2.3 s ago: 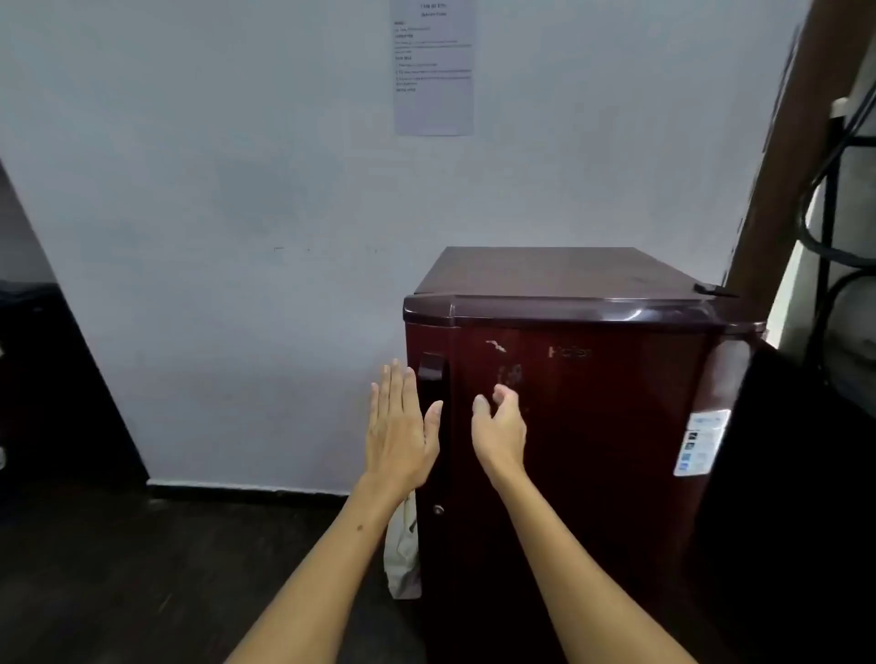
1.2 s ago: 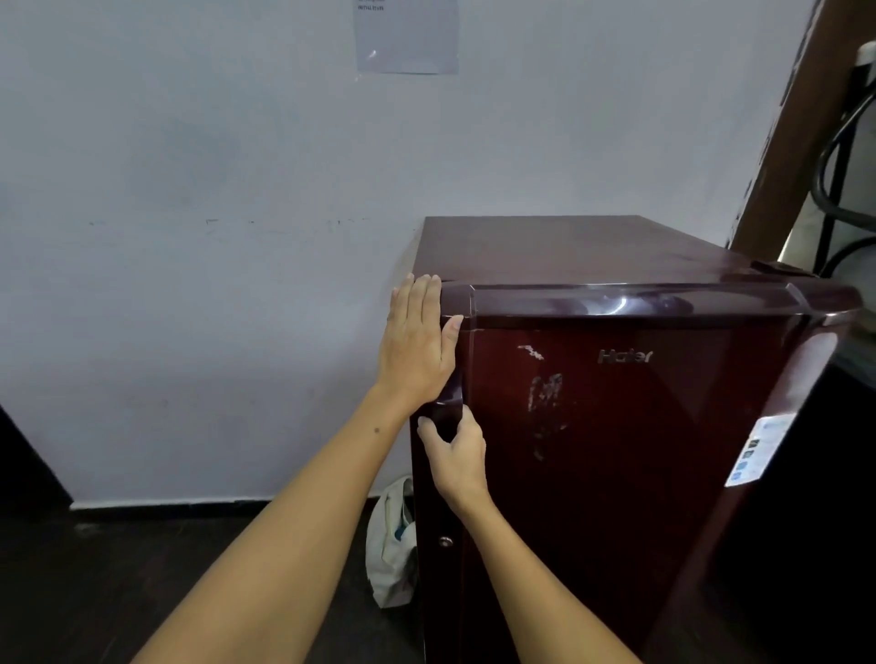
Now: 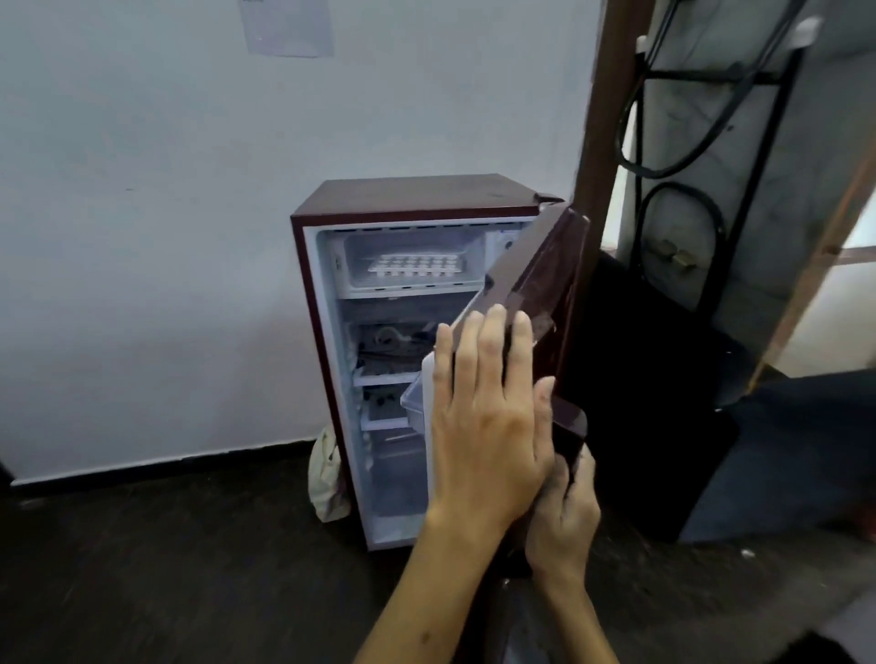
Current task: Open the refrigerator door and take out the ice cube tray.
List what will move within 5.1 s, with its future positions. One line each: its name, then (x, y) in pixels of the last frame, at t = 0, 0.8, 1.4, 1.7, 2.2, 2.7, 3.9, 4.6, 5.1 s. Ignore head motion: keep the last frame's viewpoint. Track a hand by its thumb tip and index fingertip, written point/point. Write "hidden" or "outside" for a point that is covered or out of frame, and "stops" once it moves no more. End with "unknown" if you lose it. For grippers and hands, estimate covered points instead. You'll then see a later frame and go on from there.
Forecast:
maroon refrigerator door: (527, 424) (636, 463) (660, 430) stops
white ice cube tray: (415, 264) (415, 264) (415, 264) (415, 264) (415, 264) (415, 264) (412, 274) (462, 323) (724, 473)
left hand: (538, 373)/(514, 312) (607, 402)/(596, 359) (685, 406)/(673, 360) (715, 400)/(699, 355) (686, 389)/(668, 352) (432, 321)/(414, 317) (375, 263)/(378, 271) (398, 318)/(399, 316) (601, 423)/(612, 418)
right hand: (560, 450)/(561, 425) (695, 412)/(744, 371) (702, 415)/(727, 385) (737, 403)/(760, 371) (739, 392)/(760, 369) (506, 301)/(523, 287) (446, 268)/(448, 263) (518, 342)/(538, 329) outside

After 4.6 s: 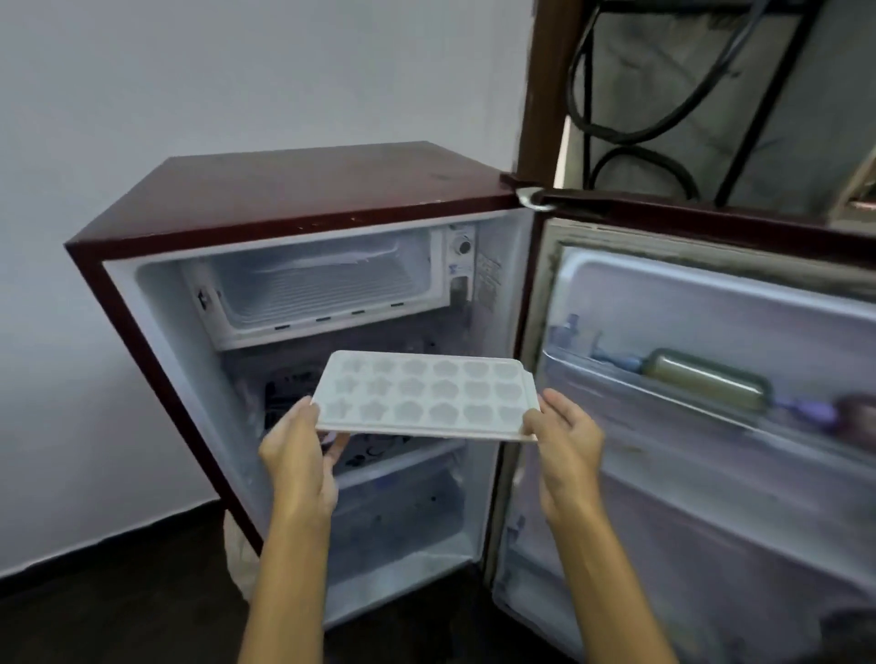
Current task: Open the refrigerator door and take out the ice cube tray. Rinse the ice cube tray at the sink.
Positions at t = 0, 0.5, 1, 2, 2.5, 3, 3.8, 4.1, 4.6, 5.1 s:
white ice cube tray: (426, 394) outside hidden hidden hidden hidden hidden hidden hidden hidden
left hand: (319, 404)/(319, 395) (747, 634)/(762, 620) unknown
right hand: (523, 422)/(543, 390) outside unknown

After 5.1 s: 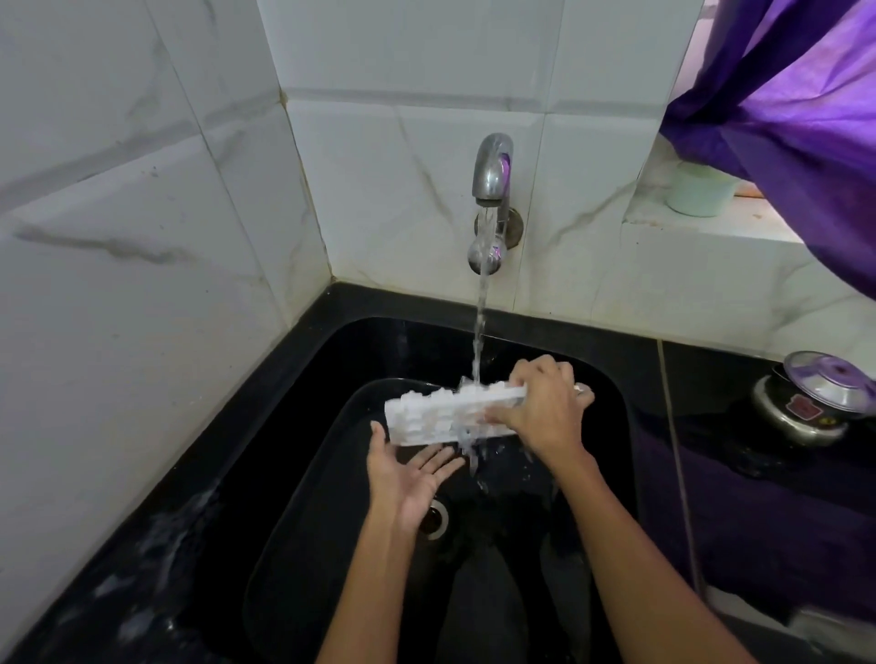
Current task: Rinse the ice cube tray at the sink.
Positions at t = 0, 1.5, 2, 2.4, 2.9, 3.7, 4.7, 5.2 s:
white ice cube tray: (482, 412) (448, 429) (498, 437) (544, 413) (556, 406) (476, 415) (467, 376) (397, 389)
left hand: (387, 416)/(420, 429) (370, 423)/(383, 413) (406, 408)/(434, 410) (442, 385)/(471, 391) (467, 373)/(485, 380) (386, 414)/(406, 400) (385, 363)/(400, 365) (312, 390)/(320, 394)
right hand: (480, 408)/(510, 391) (485, 471)/(495, 399) (555, 401)/(570, 424) (632, 420)/(627, 411) (653, 416)/(638, 408) (571, 402)/(562, 397) (551, 360)/(547, 358) (485, 359)/(484, 353)

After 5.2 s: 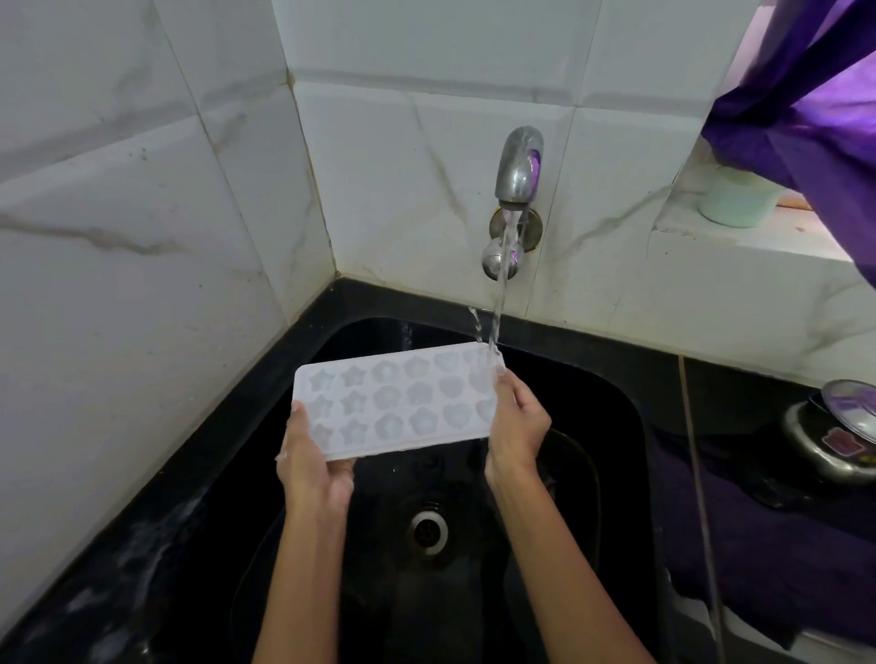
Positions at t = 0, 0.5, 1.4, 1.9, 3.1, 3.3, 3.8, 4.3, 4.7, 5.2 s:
white ice cube tray: (400, 400) (443, 421) (455, 448) (505, 578) (535, 662) (520, 641) (501, 627) stops
left hand: (309, 397)/(317, 401) (347, 413)/(359, 412) (338, 433)/(359, 431) (350, 580)/(391, 563) outside/(407, 663) outside/(394, 644) outside/(377, 622) outside/(379, 618) outside/(384, 619) outside/(380, 623)
right hand: (496, 371)/(495, 365) (549, 383)/(556, 379) (521, 283)/(525, 319) (653, 512)/(613, 537) (706, 592)/(608, 552) (683, 578)/(612, 554) (658, 577)/(590, 547) (658, 566)/(601, 552) (632, 551)/(563, 520) (604, 567)/(559, 552)

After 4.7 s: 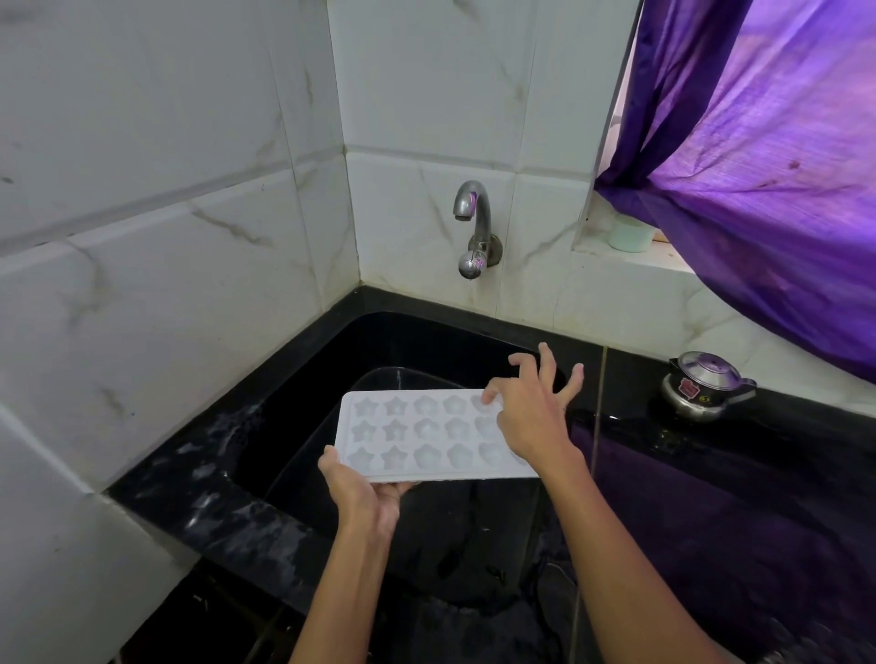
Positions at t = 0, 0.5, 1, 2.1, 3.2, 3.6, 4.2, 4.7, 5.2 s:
right hand: (521, 410)/(484, 395) (505, 420)/(482, 416) (503, 423)/(482, 419) (489, 411)/(450, 396) (501, 418)/(458, 403) (477, 412)/(435, 385) (465, 422)/(431, 404) (454, 407)/(420, 388) (428, 422)/(400, 407)

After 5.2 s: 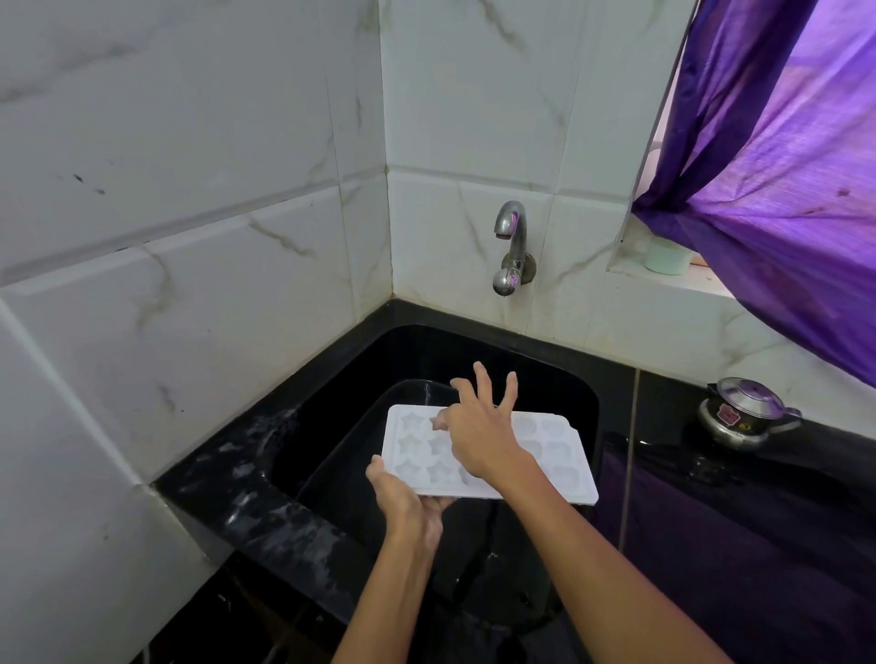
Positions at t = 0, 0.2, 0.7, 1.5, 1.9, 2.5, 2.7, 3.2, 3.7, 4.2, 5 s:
white ice cube tray: (486, 453) (485, 454) (480, 458) (478, 466) (464, 464) (450, 461) (450, 459) (454, 468) (457, 470) (465, 474) (468, 481)
left hand: (380, 453)/(422, 437) (378, 454)/(419, 438) (373, 460)/(416, 443) (370, 467)/(413, 449) (361, 470)/(402, 447) (347, 468)/(385, 445) (348, 467)/(387, 444) (351, 475)/(391, 452) (352, 477)/(393, 454) (358, 484)/(398, 460) (362, 490)/(404, 466)
right hand: (463, 434)/(435, 418) (462, 430)/(434, 417) (448, 427)/(417, 406) (424, 436)/(404, 425) (485, 413)/(439, 382) (564, 469)/(521, 436) (562, 477)/(512, 441) (566, 488)/(520, 456) (556, 490)/(517, 449) (550, 505)/(497, 459) (557, 506)/(508, 465)

